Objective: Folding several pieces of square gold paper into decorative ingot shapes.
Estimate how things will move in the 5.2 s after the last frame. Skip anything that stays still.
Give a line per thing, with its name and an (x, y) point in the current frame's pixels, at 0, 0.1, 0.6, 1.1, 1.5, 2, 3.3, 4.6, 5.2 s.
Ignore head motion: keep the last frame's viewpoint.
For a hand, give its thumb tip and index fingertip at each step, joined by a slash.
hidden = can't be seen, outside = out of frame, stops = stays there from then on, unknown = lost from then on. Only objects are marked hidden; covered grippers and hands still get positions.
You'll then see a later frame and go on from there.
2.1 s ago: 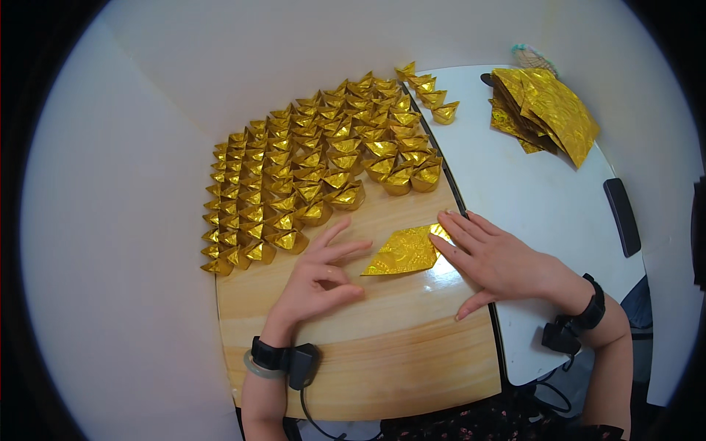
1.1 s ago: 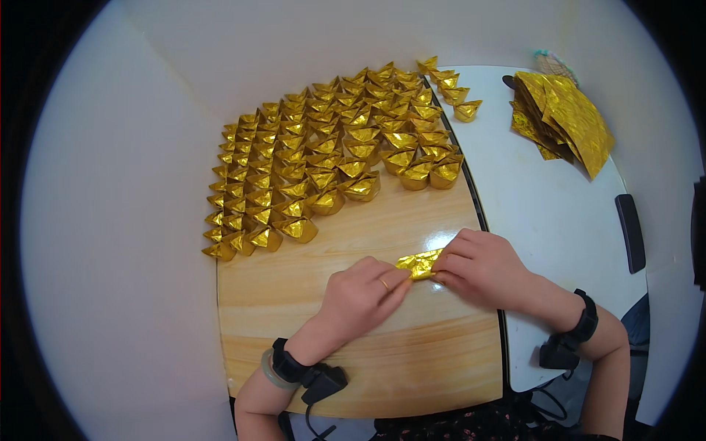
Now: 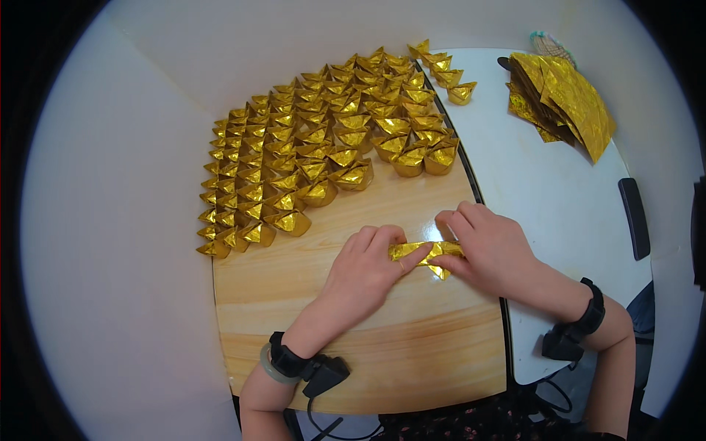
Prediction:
gold paper folded into an ingot: (430, 255) (431, 254) (414, 257) (416, 257) (410, 260) (416, 259) (425, 255) (418, 254) (416, 256)
left hand: (387, 267)/(428, 249) (387, 267)/(428, 249) (392, 262)/(410, 243) (396, 265)/(398, 244) (389, 254)/(395, 245) (400, 270)/(406, 259) (393, 262)/(407, 249) (403, 263)/(407, 220) (407, 262)/(400, 239)
right hand: (439, 260)/(446, 225) (442, 262)/(448, 225) (437, 277)/(423, 240) (437, 273)/(423, 244) (437, 275)/(429, 251) (439, 259)/(442, 236) (449, 271)/(431, 260) (435, 261)/(430, 223) (425, 263)/(429, 248)

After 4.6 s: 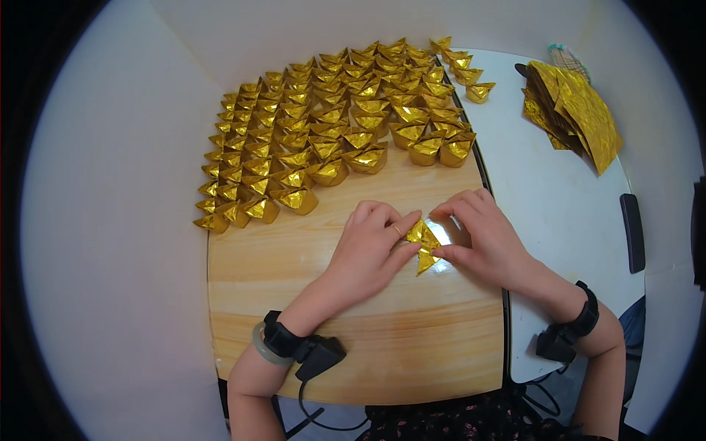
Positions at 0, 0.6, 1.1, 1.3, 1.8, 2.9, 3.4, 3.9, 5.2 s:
gold paper folded into an ingot: (425, 245) (423, 246) (424, 252) (429, 252) (419, 245) (414, 243) (417, 246) (414, 246) (432, 229)
left hand: (408, 252)/(416, 209) (414, 251)/(408, 227) (418, 259)/(417, 246) (416, 261)/(418, 247) (405, 238)/(407, 236) (405, 255)/(406, 219) (403, 250)/(404, 227) (410, 258)/(411, 235) (422, 222)/(415, 218)
right hand: (441, 253)/(439, 215) (431, 253)/(435, 240) (435, 257)/(439, 241) (435, 261)/(438, 241) (435, 252)/(432, 226) (439, 248)/(429, 229) (446, 252)/(437, 248) (436, 254)/(431, 240) (429, 213)/(435, 198)

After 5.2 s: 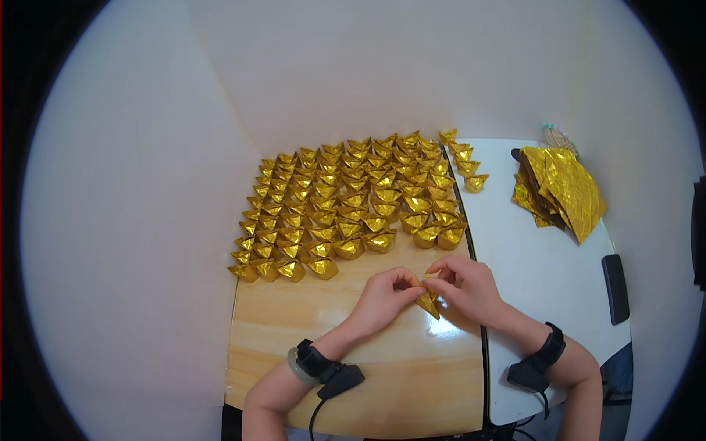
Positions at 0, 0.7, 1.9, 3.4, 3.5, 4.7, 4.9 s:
gold paper folded into an ingot: (429, 298) (430, 294) (448, 316) (423, 296) (422, 294) (429, 297) (423, 287)
left hand: (421, 292)/(416, 289) (416, 285)/(421, 272) (427, 329)/(439, 304) (413, 294)/(417, 270) (415, 296)/(418, 270) (420, 304)/(427, 281) (417, 296)/(419, 273)
right hand: (427, 285)/(432, 273) (438, 275)/(426, 277) (433, 293)/(431, 304) (435, 277)/(425, 290) (435, 278)/(425, 291) (431, 276)/(422, 284) (430, 287)/(425, 274)

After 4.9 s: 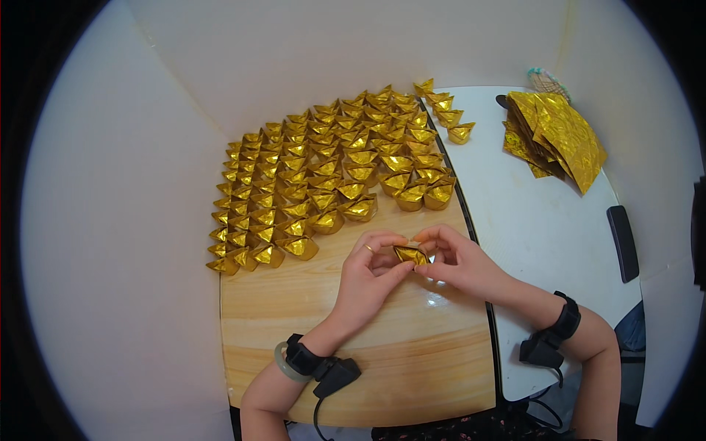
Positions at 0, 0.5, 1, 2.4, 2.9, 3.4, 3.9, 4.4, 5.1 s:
gold paper folded into an ingot: (413, 256) (418, 264) (423, 264) (422, 263) (415, 263) (415, 265) (414, 258) (336, 244) (327, 242)
left hand: (406, 266)/(405, 241) (414, 279)/(405, 257) (402, 279)/(412, 265) (389, 271)/(406, 262) (397, 271)/(407, 266) (394, 268)/(405, 265) (397, 267)/(406, 254) (421, 301)/(420, 304) (412, 303)/(416, 306)
right hand: (419, 255)/(413, 240) (437, 268)/(429, 248) (448, 271)/(439, 259) (439, 272)/(431, 261) (441, 266)/(434, 257) (440, 267)/(433, 261) (445, 268)/(439, 258) (378, 236)/(365, 229) (460, 147)/(454, 121)

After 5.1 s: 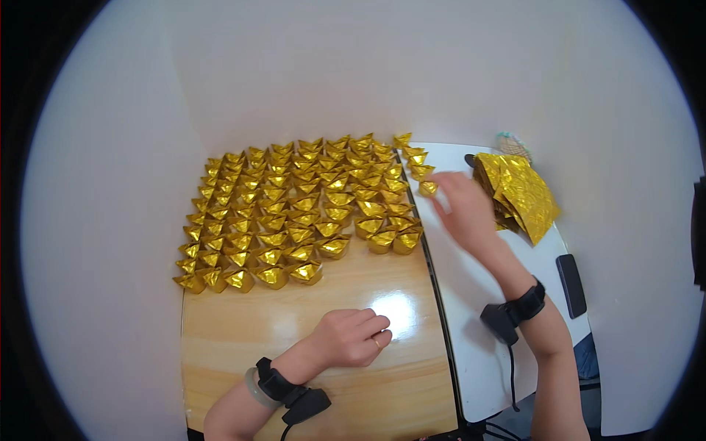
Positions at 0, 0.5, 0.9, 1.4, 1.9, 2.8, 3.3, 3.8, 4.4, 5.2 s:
gold paper sheet with tan back: (527, 194) (530, 193) (527, 197) (432, 298) (400, 317) (386, 303) (387, 285) (385, 301) (390, 305) (383, 303)
left hand: (376, 336)/(381, 338) (373, 328)/(376, 331) (374, 324)/(375, 327) (373, 328)/(386, 327) (372, 313)/(382, 310) (341, 300)/(339, 273) (381, 317)/(390, 312) (387, 322)/(389, 311) (378, 327)/(380, 319) (382, 336)/(380, 331)
right hand: (430, 201)/(429, 177) (515, 219)/(523, 211) (518, 222)/(524, 221) (467, 241)/(463, 245) (437, 279)/(424, 264) (418, 307)/(412, 292) (421, 294)/(410, 249) (411, 322)/(399, 303) (433, 317)/(425, 316) (425, 314)/(418, 300)

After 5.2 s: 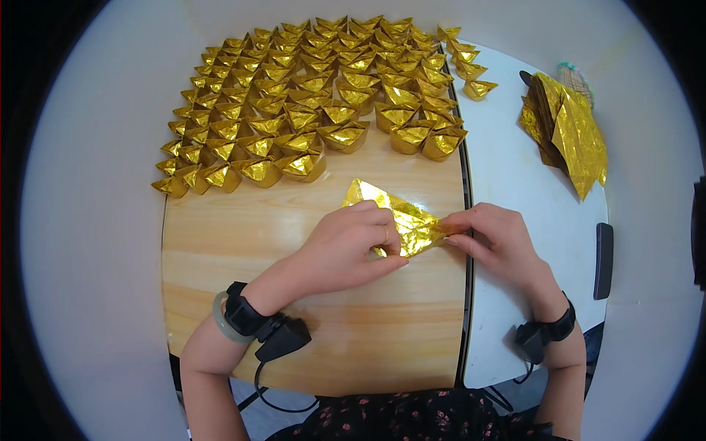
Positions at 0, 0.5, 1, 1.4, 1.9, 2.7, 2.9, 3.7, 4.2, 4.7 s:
gold paper sheet with tan back: (402, 220) (395, 219) (398, 208) (420, 211) (419, 223) (405, 244) (394, 245) (410, 242) (416, 234) (405, 232)
left hand: (393, 261)/(392, 255) (388, 253)/(408, 242) (397, 243)/(402, 220) (381, 220)/(384, 188) (374, 230)/(385, 196) (370, 227)/(360, 202) (366, 225)/(355, 198) (384, 258)/(398, 218) (381, 248)/(383, 228) (385, 248)/(403, 226)
right hand: (450, 243)/(445, 224) (437, 250)/(432, 222) (443, 249)/(443, 225) (473, 203)/(478, 179) (465, 230)/(452, 211) (460, 242)/(459, 231) (450, 248)/(451, 232) (432, 245)/(443, 215) (436, 245)/(447, 228) (437, 246)/(426, 226)

